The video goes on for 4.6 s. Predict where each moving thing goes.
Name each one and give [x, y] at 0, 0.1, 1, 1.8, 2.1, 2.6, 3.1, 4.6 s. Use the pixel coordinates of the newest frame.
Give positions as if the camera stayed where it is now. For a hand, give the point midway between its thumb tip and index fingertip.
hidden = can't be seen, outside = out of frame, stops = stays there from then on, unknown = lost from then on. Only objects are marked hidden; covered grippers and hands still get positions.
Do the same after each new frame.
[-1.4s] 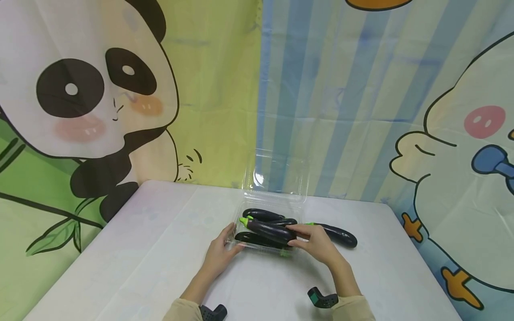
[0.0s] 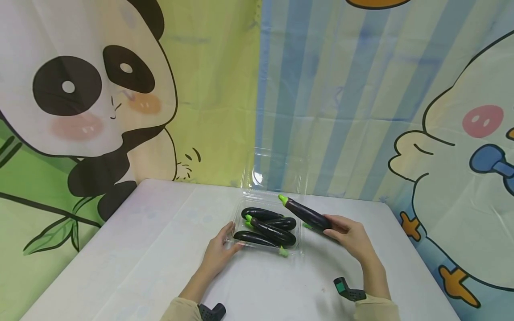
dark purple eggplant with green stem: [308, 215] [310, 215] [328, 223] [337, 232] [336, 234] [334, 238] [333, 239] [331, 241]
right hand: [323, 225] [326, 225] [345, 232] [355, 241] [354, 242] [354, 246] stops

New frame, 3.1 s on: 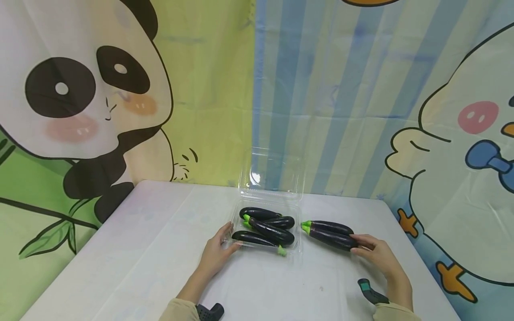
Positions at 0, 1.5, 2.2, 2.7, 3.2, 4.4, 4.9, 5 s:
right hand: [350, 243] [349, 243] [349, 244] [350, 240] [338, 231] [293, 231] [286, 231] [284, 233]

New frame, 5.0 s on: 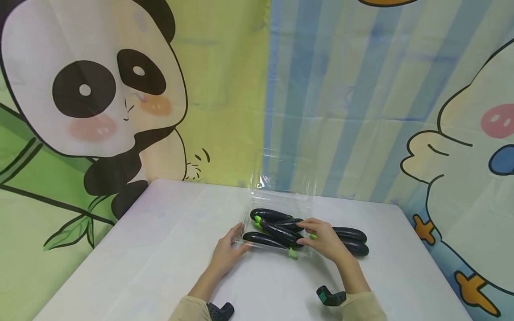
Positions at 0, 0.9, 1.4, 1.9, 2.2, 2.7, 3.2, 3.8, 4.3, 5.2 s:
dark purple eggplant with green stem: [280, 232] [280, 233] [279, 233] [278, 231] [277, 231] [277, 230] [277, 230] [277, 226] [283, 224] [310, 222]
right hand: [295, 235] [289, 241] [290, 241] [288, 239] [288, 239] [288, 237] [288, 236] [291, 231] [301, 228] [331, 225]

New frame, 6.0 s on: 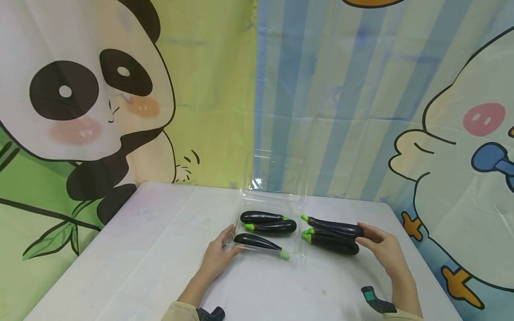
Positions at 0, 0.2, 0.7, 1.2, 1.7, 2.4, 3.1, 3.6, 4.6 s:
dark purple eggplant with green stem: [334, 228] [340, 233] [341, 246] [339, 254] [335, 254] [333, 251] [331, 252] [320, 255] [320, 255]
right hand: [357, 231] [362, 237] [365, 248] [362, 255] [356, 258] [353, 257] [351, 258] [354, 256] [312, 226]

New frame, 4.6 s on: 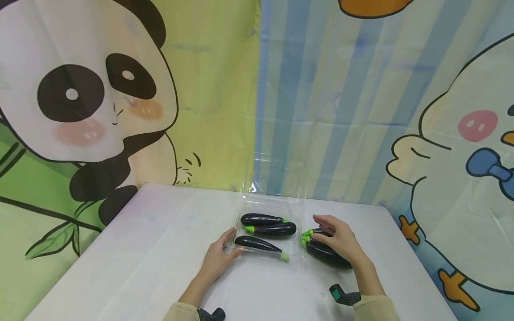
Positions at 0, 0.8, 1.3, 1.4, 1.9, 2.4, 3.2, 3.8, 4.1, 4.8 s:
dark purple eggplant with green stem: [271, 229] [271, 229] [271, 230] [271, 229] [268, 234] [267, 234] [266, 230] [282, 219] [298, 211] [334, 216]
right hand: [312, 228] [288, 227] [287, 232] [287, 233] [282, 237] [279, 235] [279, 227] [297, 217] [314, 212] [353, 217]

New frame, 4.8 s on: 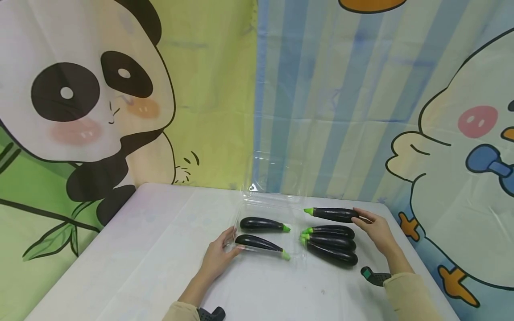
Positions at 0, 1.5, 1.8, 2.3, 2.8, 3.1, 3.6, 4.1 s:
right hand: [353, 215] [345, 216] [345, 216] [344, 216] [344, 217] [344, 217] [340, 208] [301, 208]

